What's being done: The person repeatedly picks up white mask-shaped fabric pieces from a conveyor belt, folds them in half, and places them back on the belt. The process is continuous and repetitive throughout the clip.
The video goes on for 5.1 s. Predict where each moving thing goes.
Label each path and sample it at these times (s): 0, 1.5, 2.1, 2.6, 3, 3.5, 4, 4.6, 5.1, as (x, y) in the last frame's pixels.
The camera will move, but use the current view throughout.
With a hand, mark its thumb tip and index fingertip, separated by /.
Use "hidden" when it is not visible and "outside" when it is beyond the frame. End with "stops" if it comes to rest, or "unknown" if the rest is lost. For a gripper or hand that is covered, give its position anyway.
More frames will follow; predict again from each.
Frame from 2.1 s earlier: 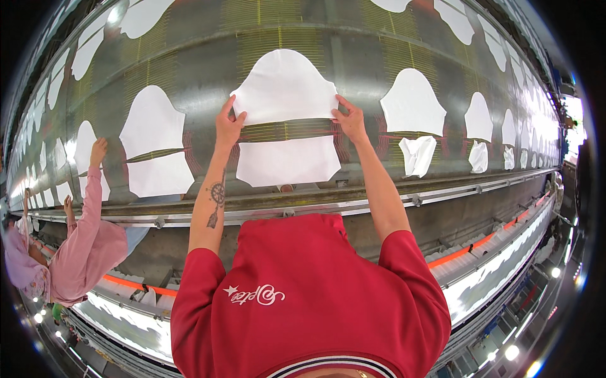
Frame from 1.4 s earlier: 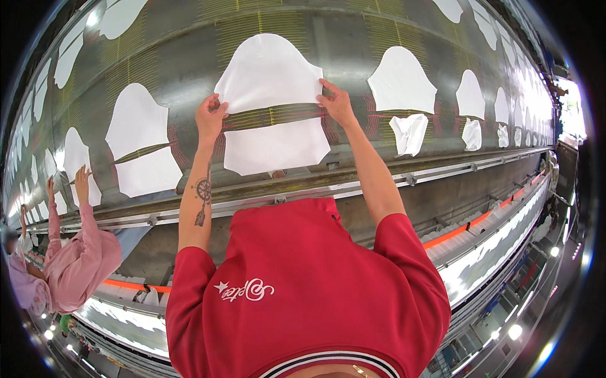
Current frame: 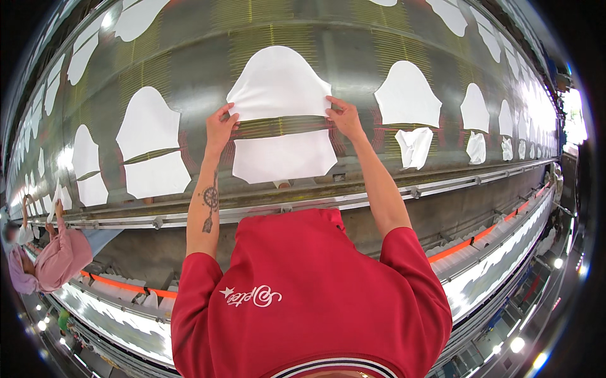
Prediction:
left hand: (238, 115)/(234, 105) (238, 128)/(235, 116) (239, 129)/(235, 117) (240, 129)/(234, 116) (241, 129)/(229, 115) (242, 129)/(222, 117) (224, 112)/(219, 105) (229, 104)/(226, 105) (227, 104)/(225, 104)
right hand: (327, 111)/(325, 99) (327, 120)/(326, 107) (326, 120)/(325, 106) (324, 121)/(329, 108) (325, 120)/(333, 108) (325, 121)/(333, 108) (333, 114)/(339, 105) (351, 115)/(356, 107) (352, 116)/(357, 108)

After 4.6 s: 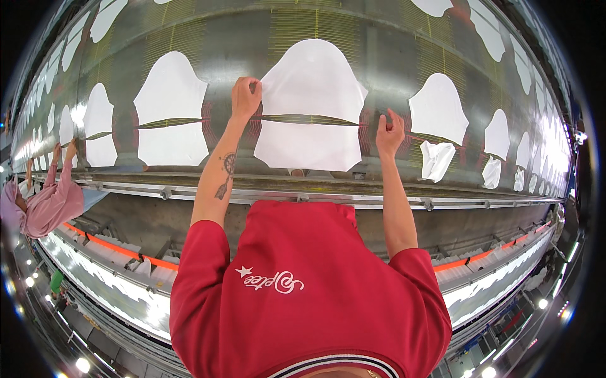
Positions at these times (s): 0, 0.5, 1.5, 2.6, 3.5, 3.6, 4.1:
left hand: (260, 83)/(257, 83) (258, 82)/(256, 81) (257, 110)/(254, 108) (262, 109)/(260, 114) stops
right hand: (382, 116)/(387, 109) (383, 117)/(388, 110) (382, 125)/(387, 118) (375, 122)/(380, 114) (366, 90)/(366, 89) stops

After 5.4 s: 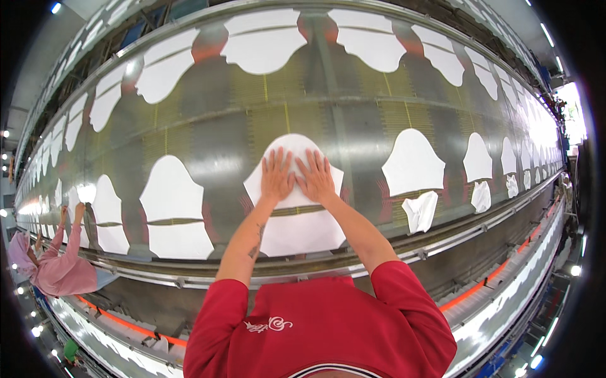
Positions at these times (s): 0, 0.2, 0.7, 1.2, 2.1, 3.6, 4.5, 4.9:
white mask-shaped fabric piece: (420, 211) (420, 211) (424, 211) (416, 203) (420, 226) (414, 227) (417, 227) (420, 224)
left hand: (292, 173)/(289, 152) (289, 173)/(284, 153) (263, 214)/(251, 201) (373, 214)/(370, 197) (396, 218)/(390, 217) (376, 222)/(373, 225) (384, 229)/(381, 229) (378, 226)/(377, 223)
right hand: (297, 178)/(297, 158) (295, 177)/(298, 158) (396, 201)/(401, 198) (406, 205)/(408, 204) (426, 208)/(420, 208) (430, 217)/(430, 211) (434, 220)/(434, 212) (438, 215)/(439, 208)

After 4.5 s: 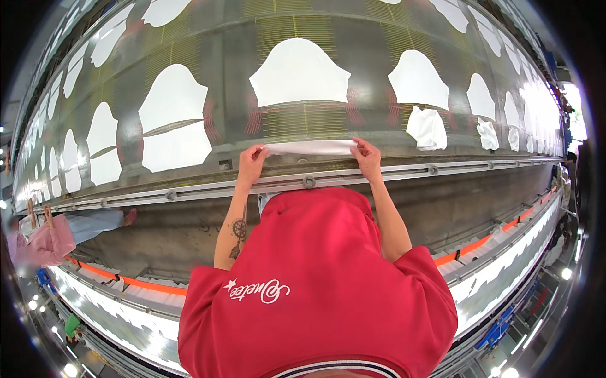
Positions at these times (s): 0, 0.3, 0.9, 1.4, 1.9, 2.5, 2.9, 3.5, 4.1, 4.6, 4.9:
white mask-shaped fabric piece: (309, 148) (308, 145) (304, 131) stops
left hand: (267, 149)/(266, 150) (260, 146)/(262, 144) (259, 114)/(254, 118) (262, 135)/(249, 135) (262, 135)/(254, 135) (265, 137)/(260, 134) (265, 141)/(259, 136) (265, 147)/(259, 140) stops
right hand: (351, 149)/(353, 140) (354, 142)/(356, 133) (345, 111)/(350, 104) (347, 129)/(353, 118) (350, 127)/(353, 125) (347, 128)/(347, 125) (351, 130)/(350, 126) (352, 136)/(351, 130) stops

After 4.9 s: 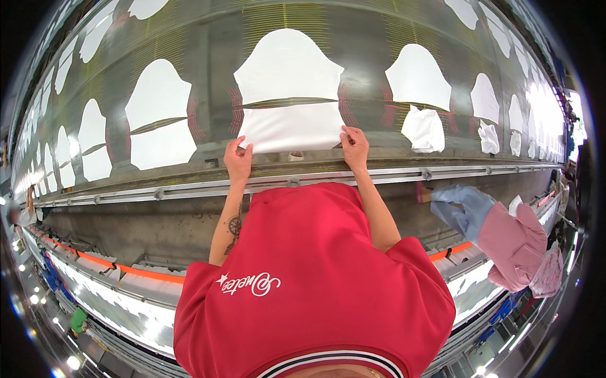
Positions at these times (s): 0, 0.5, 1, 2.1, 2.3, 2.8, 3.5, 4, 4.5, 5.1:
left hand: (251, 145)/(244, 137) (251, 145)/(245, 136) (252, 145)/(245, 136) (243, 112)/(241, 110) (240, 112)/(238, 110) (242, 111)/(240, 109) (245, 147)/(240, 145) (250, 141)/(242, 133) (290, 131)/(286, 109) (288, 131)/(275, 107)
right hand: (342, 135)/(343, 126) (343, 135)/(343, 126) (343, 135)/(345, 126) (350, 129)/(352, 121) (351, 130)/(353, 122) (349, 132)/(351, 124) (331, 141)/(332, 131) (329, 145)/(329, 134) (293, 133)/(291, 111) (402, 126)/(412, 120)

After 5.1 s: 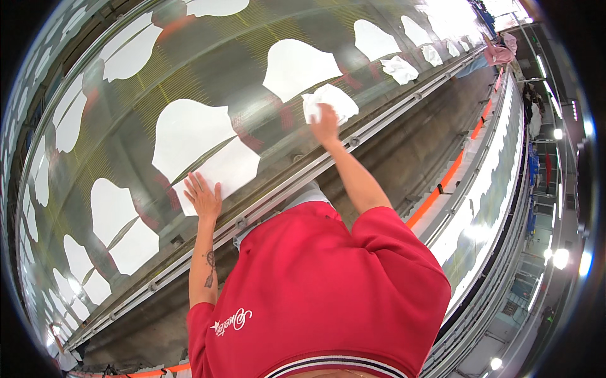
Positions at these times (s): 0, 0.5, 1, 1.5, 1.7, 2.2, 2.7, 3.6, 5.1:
white mask-shaped fabric piece: (331, 104) (326, 110) (331, 126) (330, 125) (334, 122) (328, 127) (323, 115) (316, 114) (318, 112)
left hand: (220, 183)/(198, 170) (306, 102)/(303, 95) (304, 139)/(301, 134) (308, 140)/(303, 141) (309, 139)/(305, 140) (294, 144)/(293, 144) (283, 121)/(282, 124) (288, 136)/(275, 140) (293, 136)/(284, 134)
right hand: (308, 117)/(314, 106) (350, 110)/(350, 109) (355, 116)/(353, 111) (354, 108)/(353, 108) (359, 109)/(357, 107) (357, 109)/(355, 109) (347, 88)/(345, 90) (346, 100)/(347, 96) (350, 104)/(347, 97)

